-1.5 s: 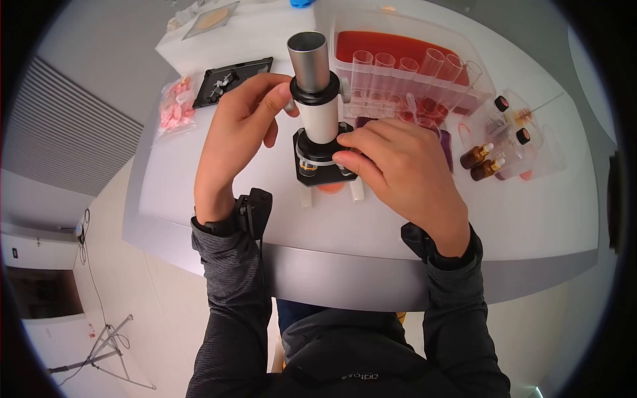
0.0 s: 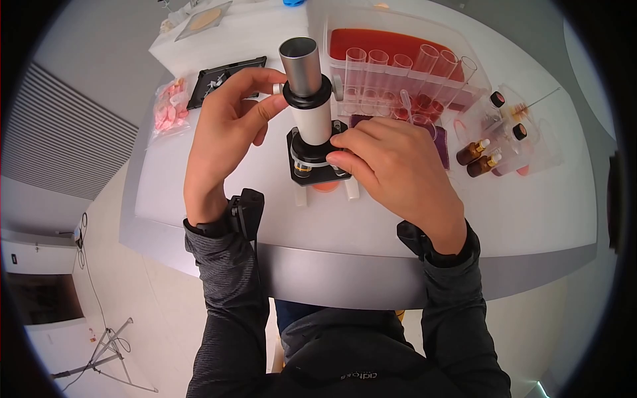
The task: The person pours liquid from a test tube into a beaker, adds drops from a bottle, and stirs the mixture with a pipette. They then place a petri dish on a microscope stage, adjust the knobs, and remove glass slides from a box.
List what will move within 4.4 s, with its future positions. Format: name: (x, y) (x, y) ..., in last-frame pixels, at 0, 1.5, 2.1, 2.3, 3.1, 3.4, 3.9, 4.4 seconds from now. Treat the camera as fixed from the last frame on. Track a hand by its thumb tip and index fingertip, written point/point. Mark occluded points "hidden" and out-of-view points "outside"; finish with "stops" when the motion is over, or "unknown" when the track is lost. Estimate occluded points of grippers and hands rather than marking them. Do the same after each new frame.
left hand: (284, 95)/(284, 83) (283, 92)/(286, 85) (284, 96)/(286, 86) (283, 92)/(290, 92) (281, 84)/(288, 93) (282, 86)/(281, 98) (281, 83)/(281, 99) (284, 88)/(286, 90)

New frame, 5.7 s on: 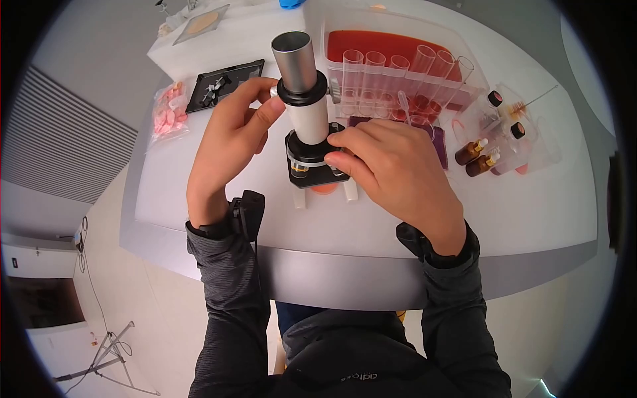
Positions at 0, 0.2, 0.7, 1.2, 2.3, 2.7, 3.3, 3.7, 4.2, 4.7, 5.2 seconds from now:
left hand: (281, 97)/(283, 89) (281, 93)/(287, 96) (282, 95)/(286, 95) (282, 95)/(287, 95) (280, 93)/(279, 104) (279, 94)/(278, 104) (281, 97)/(276, 103) (276, 89)/(282, 101) (279, 98)/(280, 86) (273, 91)/(277, 87) (272, 95)/(275, 86)

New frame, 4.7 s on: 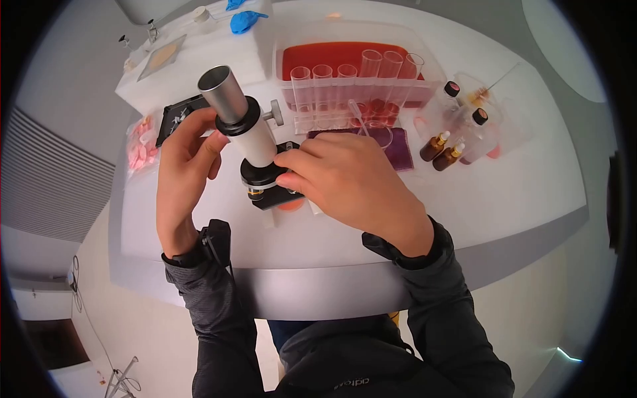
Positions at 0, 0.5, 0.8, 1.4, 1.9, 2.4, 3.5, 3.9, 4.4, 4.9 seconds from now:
left hand: (220, 124)/(226, 118) (221, 128)/(224, 117) (228, 131)/(227, 120) (224, 129)/(224, 119) (228, 130)/(229, 122) stops
right hand: (287, 186)/(300, 172) (289, 186)/(293, 168) (291, 186)/(290, 165) (291, 187)/(291, 167) (284, 193)/(290, 160) (278, 194)/(288, 151) (288, 189)/(285, 150) (285, 190)/(285, 149) (298, 192)/(290, 177) (301, 183)/(293, 176)

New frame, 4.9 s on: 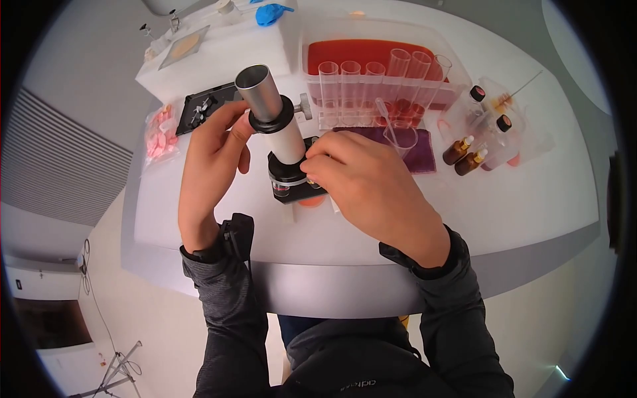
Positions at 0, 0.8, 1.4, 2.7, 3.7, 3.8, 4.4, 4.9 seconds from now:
left hand: (256, 124)/(255, 111) (251, 111)/(260, 123) (256, 123)/(254, 114) (243, 103)/(265, 128) (243, 114)/(256, 117) (244, 117)/(255, 118) (245, 112)/(255, 117) (247, 109)/(257, 119)
right hand: (328, 179)/(320, 171) (327, 179)/(317, 171) (314, 185)/(314, 174) (318, 200)/(318, 178) (326, 189)/(327, 183) (325, 189)/(327, 182) (323, 194)/(316, 167) (326, 185)/(325, 176)

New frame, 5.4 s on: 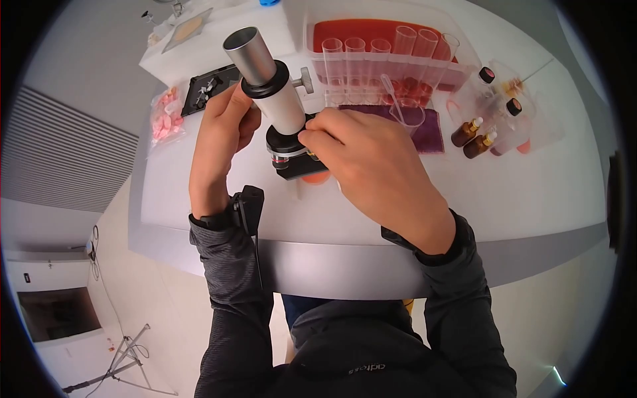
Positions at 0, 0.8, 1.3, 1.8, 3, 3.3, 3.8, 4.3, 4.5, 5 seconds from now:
left hand: (247, 81)/(263, 99) (248, 78)/(261, 105) (250, 90)/(259, 102) (247, 87)/(259, 99) (251, 82)/(263, 104) (250, 85)/(261, 101) (254, 81)/(262, 102) (257, 83)/(256, 108) (255, 87)/(248, 110) (256, 94)/(246, 116)
right hand: (329, 156)/(323, 144) (332, 148)/(316, 136) (326, 167)/(316, 140) (327, 163)/(320, 145) (330, 147)/(310, 136) (328, 158)/(315, 139) (323, 157)/(308, 134) (334, 150)/(304, 133) (321, 148)/(301, 133) (325, 152)/(311, 135)

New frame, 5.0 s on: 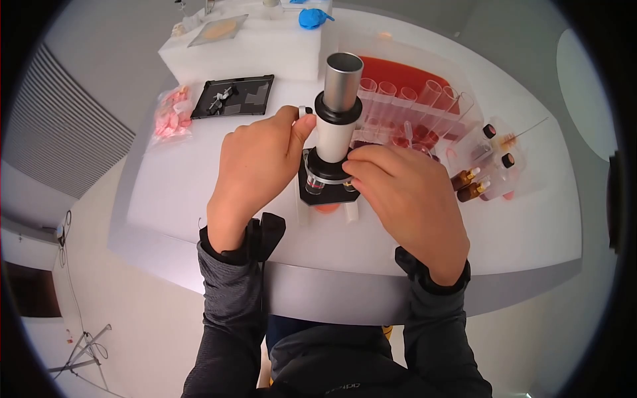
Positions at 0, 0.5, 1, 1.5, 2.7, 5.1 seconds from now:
left hand: (309, 118)/(288, 136) (295, 113)/(289, 113) (303, 111)/(298, 119) (308, 116)/(301, 107) (306, 122)/(303, 107) (306, 122)/(303, 108)

